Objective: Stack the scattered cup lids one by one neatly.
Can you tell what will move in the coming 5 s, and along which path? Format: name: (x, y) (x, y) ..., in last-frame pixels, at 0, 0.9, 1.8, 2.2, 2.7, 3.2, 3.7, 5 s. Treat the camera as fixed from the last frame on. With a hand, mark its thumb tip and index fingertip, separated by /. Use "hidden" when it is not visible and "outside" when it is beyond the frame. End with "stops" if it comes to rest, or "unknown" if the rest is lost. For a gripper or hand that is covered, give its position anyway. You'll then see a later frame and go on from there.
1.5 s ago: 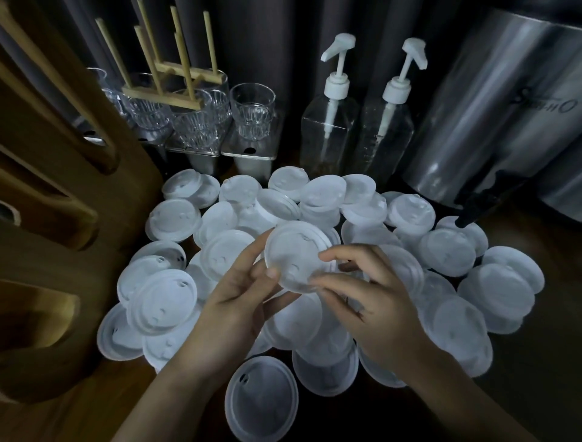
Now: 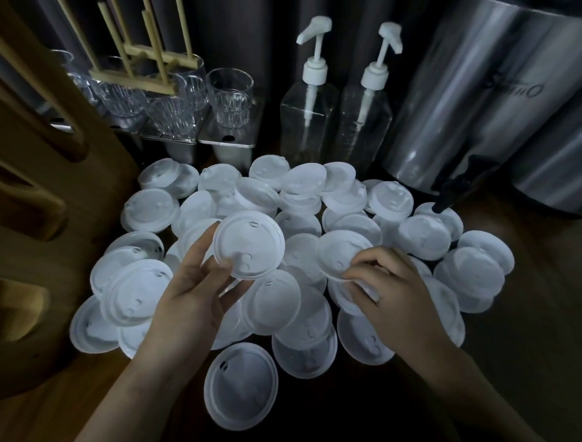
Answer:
white plastic cup lid: (248, 244) (274, 254) hidden hidden hidden hidden hidden hidden
white plastic cup lid: (346, 255) (296, 249) (283, 255) (286, 259) (287, 263) (257, 245) (251, 246) (277, 236)
white plastic cup lid: (305, 259) (305, 259) (305, 259) (305, 259) (305, 259) (305, 259) (309, 249) (295, 253)
left hand: (232, 262)/(232, 226) (247, 252)/(250, 237) (247, 245)/(261, 234) (250, 252)/(271, 230) (251, 252)/(270, 237) (223, 243)/(239, 227) (216, 244)/(232, 227) (247, 238)/(258, 216)
right hand: (350, 278)/(348, 278) (313, 273)/(310, 280) (281, 291)/(304, 220) (282, 299)/(304, 211) (295, 298)/(296, 221) (321, 282)/(318, 239) (309, 278)/(312, 228) (282, 300)/(300, 214)

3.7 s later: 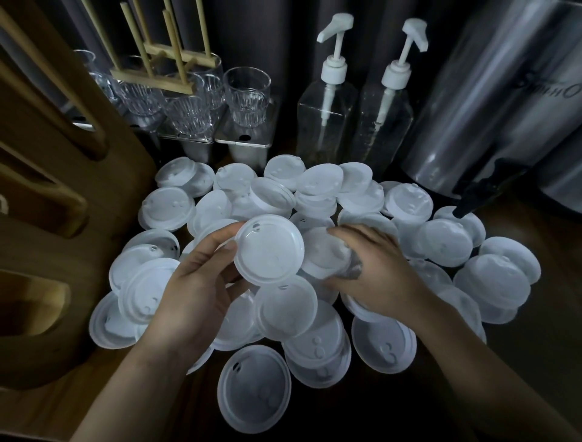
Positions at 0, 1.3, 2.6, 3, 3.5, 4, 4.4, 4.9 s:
white plastic cup lid: (268, 250) (295, 241) hidden hidden hidden hidden hidden hidden
white plastic cup lid: (325, 252) (313, 258) (309, 248) (307, 251) (291, 243) (301, 247) (296, 243) (296, 242)
white plastic cup lid: (373, 233) (373, 233) (373, 233) (373, 233) (373, 233) (377, 232) (371, 224) (331, 229)
left hand: (232, 245)/(249, 229) (264, 241)/(275, 219) (272, 251)/(285, 231) (278, 252)/(282, 233) (261, 242)/(271, 222) (271, 244)/(282, 227) (264, 241)/(276, 226) (267, 236)/(275, 214)
right hand: (324, 281)/(327, 231) (299, 305)/(319, 218) (284, 282)/(321, 214) (277, 291)/(317, 220) (358, 260)/(370, 226) (355, 254)/(377, 222) (349, 249)/(373, 194) (327, 270)/(355, 210)

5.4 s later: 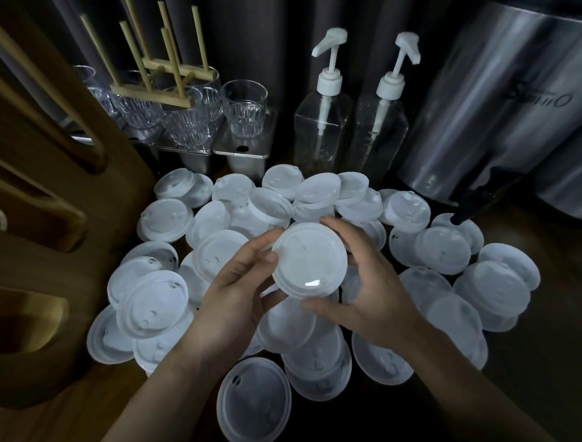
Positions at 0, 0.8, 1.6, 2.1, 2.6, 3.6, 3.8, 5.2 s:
white plastic cup lid: (309, 260) (314, 255) (319, 262) (313, 272) (315, 266) (292, 254) (295, 258) hidden
white plastic cup lid: (373, 299) (373, 299) (373, 299) (373, 299) (373, 299) (373, 299) (374, 302) (326, 258)
left hand: (274, 259)/(284, 235) (283, 258)/(289, 233) (281, 259)/(295, 237) (275, 258)/(292, 238) (280, 258)/(294, 236) (259, 249)/(269, 226) (258, 250)/(268, 229) (278, 250)/(291, 226)
right hand: (303, 302)/(323, 221) (300, 301)/(323, 225) (304, 310)/(328, 233) (315, 307)/(312, 230) (302, 314)/(309, 219) (350, 277)/(340, 229) (364, 279)/(360, 247) (320, 293)/(344, 249)

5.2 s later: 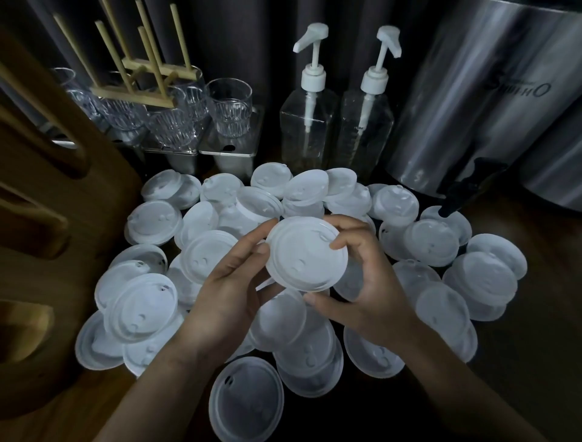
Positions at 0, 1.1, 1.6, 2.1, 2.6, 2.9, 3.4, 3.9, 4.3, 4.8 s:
white plastic cup lid: (307, 254) (299, 266) (304, 279) (305, 285) (289, 264) (258, 249) (258, 253) (263, 246) (281, 251) hidden
white plastic cup lid: (305, 289) (305, 289) (305, 289) (305, 289) (305, 289) (305, 289) (305, 287) (332, 249) (308, 247) (297, 265)
left hand: (265, 248)/(278, 224) (267, 253)/(283, 232) (273, 255)/(292, 239) (281, 255)/(297, 244) (256, 248)/(272, 227) (224, 241)/(238, 218) (227, 245)/(239, 223) (230, 240)/(239, 218) (251, 241)/(262, 218) (262, 240)/(281, 228)
right hand: (308, 290)/(331, 244) (305, 310)/(298, 227) (318, 318)/(291, 240) (323, 326)/(291, 241) (325, 272)/(319, 223) (341, 275)/(332, 255) (321, 272)/(328, 277) (356, 229)/(358, 231) (340, 235)/(343, 236) (324, 244)/(330, 242)

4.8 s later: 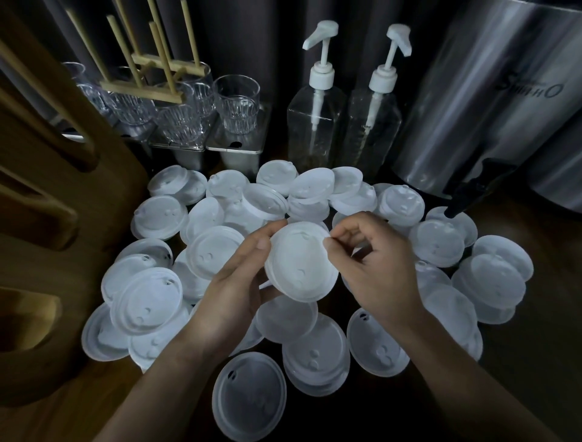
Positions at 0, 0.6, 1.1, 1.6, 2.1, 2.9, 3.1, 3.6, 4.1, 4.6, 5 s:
white plastic cup lid: (303, 262) (305, 264) (307, 264) (299, 258) (304, 254) (303, 250) (304, 245) (301, 250) hidden hidden hidden
white plastic cup lid: (216, 252) (216, 252) (216, 252) (216, 252) (220, 254) (227, 246) (251, 241) (291, 251) (294, 245) (299, 249) (313, 253)
left hand: (268, 236)/(287, 225) (290, 256)/(294, 228) (288, 276)/(296, 226) (279, 253)/(281, 225) (217, 262)/(220, 228) (200, 235)/(210, 223) (230, 234)/(229, 224) (278, 243)/(267, 232) (290, 237)/(277, 212) (294, 242)/(283, 212) (296, 237)/(296, 215)
right hand: (330, 242)/(335, 240) (328, 234)/(329, 231) (328, 229)/(325, 226) (318, 246)/(312, 233) (327, 243)/(320, 234) (325, 241)/(323, 230) (324, 238)/(325, 224) (324, 248)/(320, 225) (325, 248)/(319, 223) (334, 247)/(320, 227) (322, 244)/(320, 227)

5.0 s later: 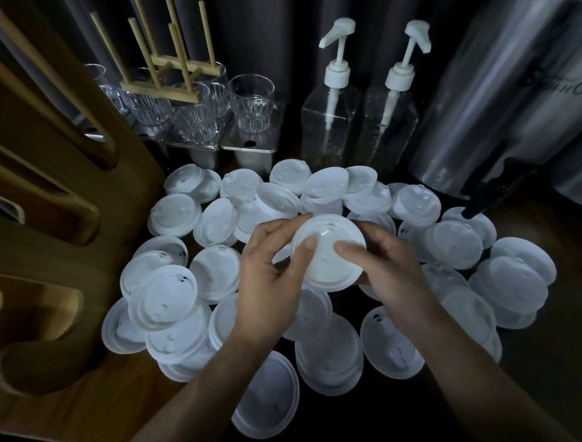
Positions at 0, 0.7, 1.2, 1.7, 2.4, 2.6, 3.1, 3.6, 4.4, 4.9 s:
white plastic cup lid: (328, 252) (334, 248) (315, 247) (315, 245) (324, 237) (327, 240) hidden hidden hidden hidden
white plastic cup lid: (216, 222) (216, 222) (216, 222) (217, 219) (290, 215) (302, 225) (327, 234) (320, 244) (327, 248) (349, 245)
left hand: (311, 236)/(312, 215) (300, 236)/(304, 217) (289, 234)/(292, 218) (233, 231)/(223, 221) (263, 240)/(273, 236) (268, 245)/(286, 244) (303, 266)/(319, 251) (291, 236)/(294, 217) (307, 244)/(299, 213) (292, 217)/(280, 194)
right hand: (337, 244)/(334, 227) (336, 228)/(330, 218) (339, 232)/(325, 218) (343, 233)/(330, 220) (352, 226)/(339, 217) (354, 227)/(343, 216) (352, 233)/(346, 216) (349, 246)/(341, 221) (357, 256)/(339, 218) (351, 248)/(362, 219)

